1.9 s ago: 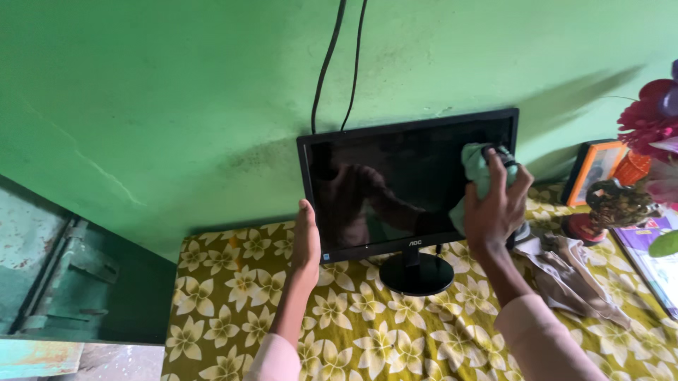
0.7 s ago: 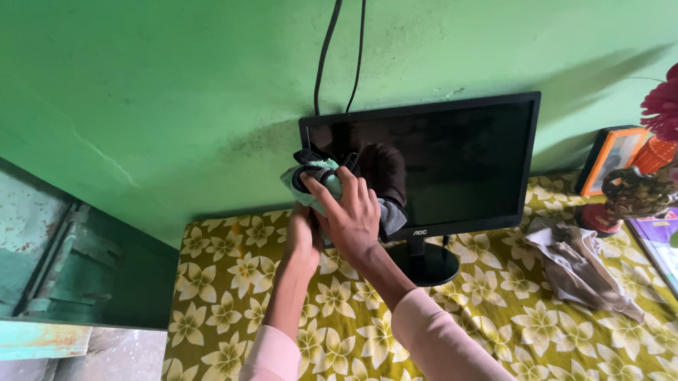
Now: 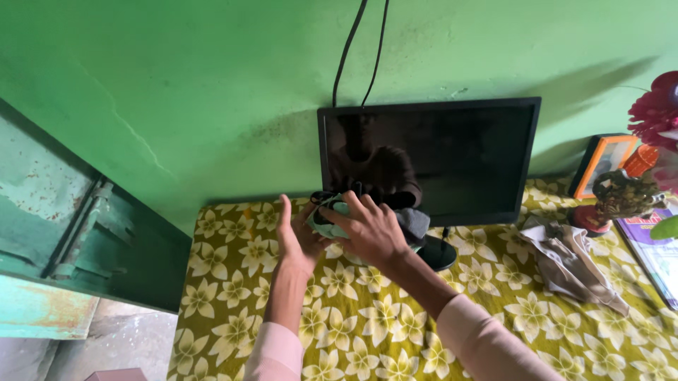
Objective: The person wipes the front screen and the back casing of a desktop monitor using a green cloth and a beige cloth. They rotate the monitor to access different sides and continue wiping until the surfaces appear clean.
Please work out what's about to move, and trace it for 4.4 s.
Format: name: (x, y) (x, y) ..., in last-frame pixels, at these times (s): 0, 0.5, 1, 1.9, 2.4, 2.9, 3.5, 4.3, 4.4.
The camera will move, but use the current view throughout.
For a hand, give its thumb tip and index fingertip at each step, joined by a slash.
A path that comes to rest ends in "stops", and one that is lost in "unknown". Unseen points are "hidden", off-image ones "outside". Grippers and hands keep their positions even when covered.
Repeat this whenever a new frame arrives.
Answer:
green and grey cloth: (355, 216) (394, 234) (523, 234) (431, 240) (458, 245) (515, 259) (489, 270) (467, 276) (471, 272)
left hand: (279, 200)/(317, 201) (332, 200)/(329, 196) (330, 200)/(327, 198) (355, 206)/(309, 194) (390, 195)/(442, 165) (412, 204)/(439, 162) stops
right hand: (336, 243)/(319, 209) (373, 256)/(348, 230) (501, 247)/(480, 216) (435, 252)/(408, 226) (441, 248)/(429, 233) (474, 245)/(472, 230) (465, 248)/(463, 251) (446, 257)/(444, 249) (443, 244)/(442, 234)

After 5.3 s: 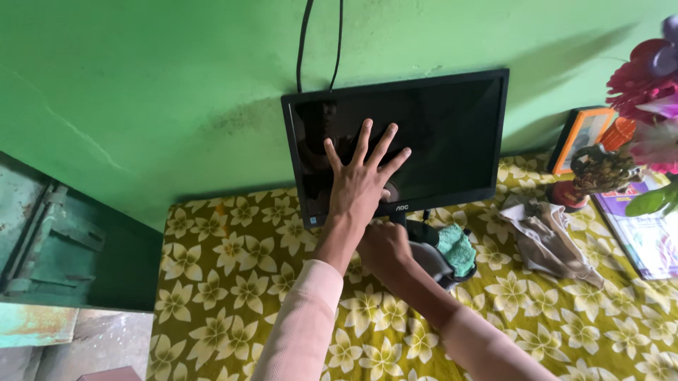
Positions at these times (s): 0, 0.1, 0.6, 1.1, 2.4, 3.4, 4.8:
black AOC desktop monitor: (396, 150) (396, 149) (392, 146) (391, 145) (398, 190) (398, 190) (407, 157)
green and grey cloth: (441, 256) (441, 249) (448, 257) (429, 255) (471, 177) (507, 139) (346, 125)
left hand: (384, 192)/(410, 149) (385, 193)/(409, 148) (387, 193)/(409, 145) (386, 190)/(406, 141) (485, 102)/(473, 95) (423, 69)/(451, 33) (283, 123)/(285, 128)
right hand: (364, 248)/(368, 239) (394, 256)/(399, 251) (421, 229)/(416, 216) (399, 241)/(396, 219) (565, 102)/(499, 115) (594, 35)/(580, 25) (296, 144)/(303, 101)

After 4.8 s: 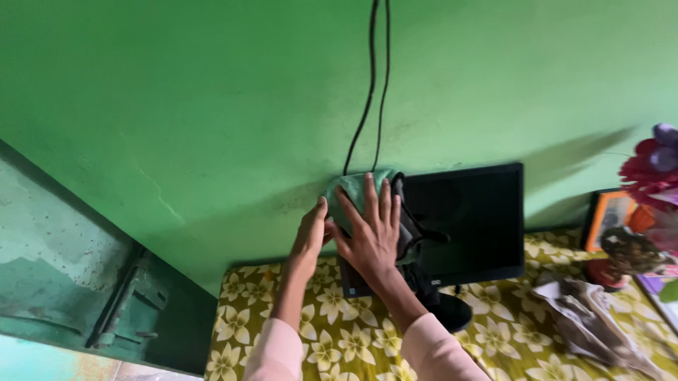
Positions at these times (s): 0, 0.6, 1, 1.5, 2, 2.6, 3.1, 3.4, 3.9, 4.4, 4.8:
black AOC desktop monitor: (430, 231) (423, 231) (423, 232) (421, 233) (417, 226) (417, 227) (418, 232) (416, 228) (415, 234) (421, 232) (422, 230)
green and grey cloth: (376, 207) (379, 200) (459, 198) (499, 220) (464, 230) (416, 245) (367, 221) (368, 217) (376, 276) (439, 290) (503, 287)
left hand: (323, 201)/(323, 203) (333, 223)/(327, 200) (334, 222)/(321, 200) (335, 220)/(327, 204) (336, 217)/(331, 208) (335, 220)/(333, 215) (317, 211)/(333, 219) (303, 199)/(330, 216) (326, 204)/(321, 230) (328, 202)/(322, 217) (332, 202)/(322, 213)
right hand: (334, 222)/(341, 189) (357, 213)/(351, 185) (432, 200)/(441, 172) (477, 211)/(491, 190) (442, 224)/(455, 203) (392, 242)/(399, 218) (338, 223)/(339, 198) (342, 228)/(327, 192) (354, 302)/(323, 273) (416, 318)/(386, 295) (501, 316)/(466, 285)

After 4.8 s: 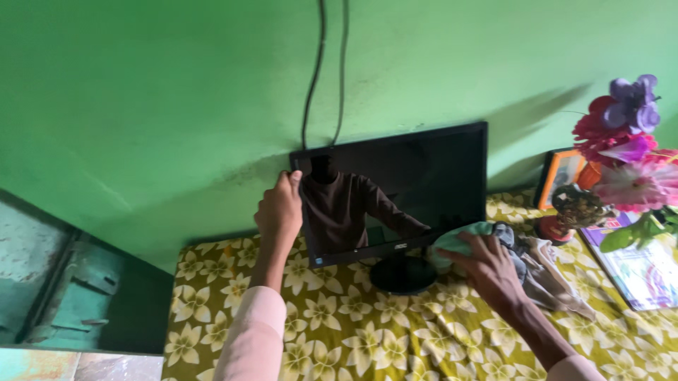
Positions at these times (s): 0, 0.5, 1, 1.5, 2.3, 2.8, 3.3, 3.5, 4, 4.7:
black AOC desktop monitor: (392, 195) (382, 195) (386, 197) (386, 195) (387, 197) (384, 195) (379, 192) (381, 191) (388, 197) (460, 262)
green and grey cloth: (471, 246) (475, 231) (468, 169) (364, 191) (425, 231) (452, 235) (407, 234) (480, 265) (514, 307) (514, 307)
left hand: (296, 171)/(287, 184) (284, 174)/(283, 180) (284, 175)/(281, 177) (283, 172)/(291, 181) (284, 172)/(283, 175) (284, 169)/(284, 175) (296, 181)/(287, 186) (309, 202)/(282, 193) (305, 215)/(284, 202) (369, 165)/(371, 154)
right hand: (469, 273)/(437, 247) (489, 213)/(481, 191) (447, 151)/(447, 125) (339, 177)/(346, 147) (412, 252)/(387, 241) (428, 239)/(425, 220) (408, 237)/(390, 212) (472, 247)/(469, 221) (467, 202)/(472, 191) (505, 360)/(533, 328)

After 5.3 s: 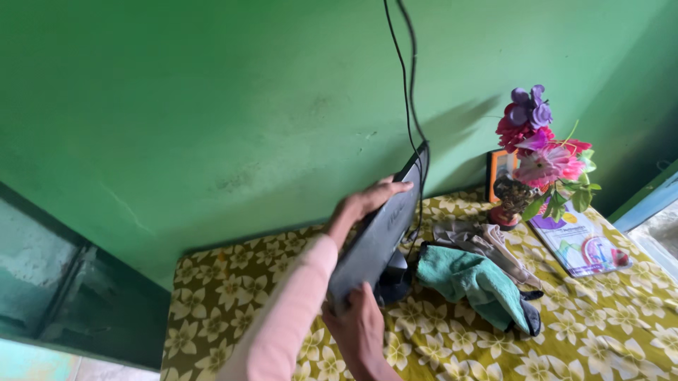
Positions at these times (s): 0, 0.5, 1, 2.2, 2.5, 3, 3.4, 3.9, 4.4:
black AOC desktop monitor: (379, 233) (384, 224) (380, 205) (358, 186) (358, 186) (358, 186) (358, 186) (354, 190) (356, 194)
beige cloth: (485, 246) (485, 246) (485, 246) (485, 246) (497, 238) (497, 214) (376, 184) (373, 153) (394, 144)
left hand: (409, 187)/(391, 166) (388, 203)/(378, 187) (343, 178)/(313, 173) (436, 243)/(439, 237) (484, 245)/(489, 238) (460, 192)/(460, 194) (338, 215)/(320, 183) (302, 207)/(270, 170) (300, 209)/(277, 189)
right hand: (323, 311)/(349, 290) (340, 247)/(335, 240) (475, 172)/(458, 185) (499, 243)/(507, 231) (522, 264)/(517, 256) (531, 185)/(559, 167) (386, 192)/(386, 159) (345, 187)/(339, 165) (394, 162)/(415, 145)

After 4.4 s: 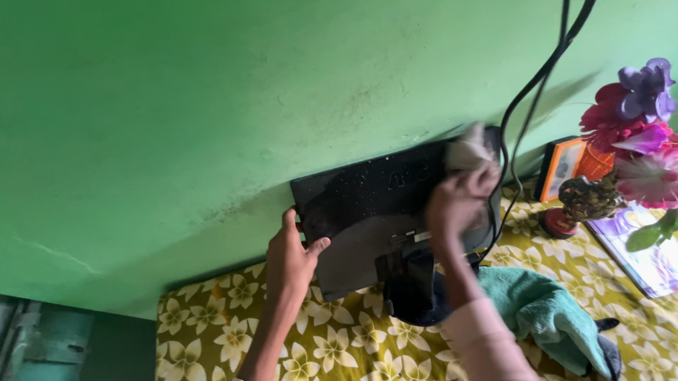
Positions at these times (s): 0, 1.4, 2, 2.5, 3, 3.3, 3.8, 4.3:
beige cloth: (470, 157) (343, 249) (335, 234) (322, 263) (321, 299) (300, 234) (405, 229) (452, 255)
left hand: (328, 241)/(294, 213) (308, 242)/(291, 208) (292, 248)/(297, 257) (289, 246)/(305, 254) (268, 243)/(303, 254) (269, 243)/(308, 252) (331, 261)/(307, 209) (321, 227)/(365, 175)
right hand: (454, 174)/(483, 150) (354, 239)/(326, 223) (323, 237)/(304, 207) (338, 245)/(305, 216) (337, 289)/(304, 263) (321, 233)/(289, 207) (410, 217)/(404, 186) (432, 245)/(449, 215)

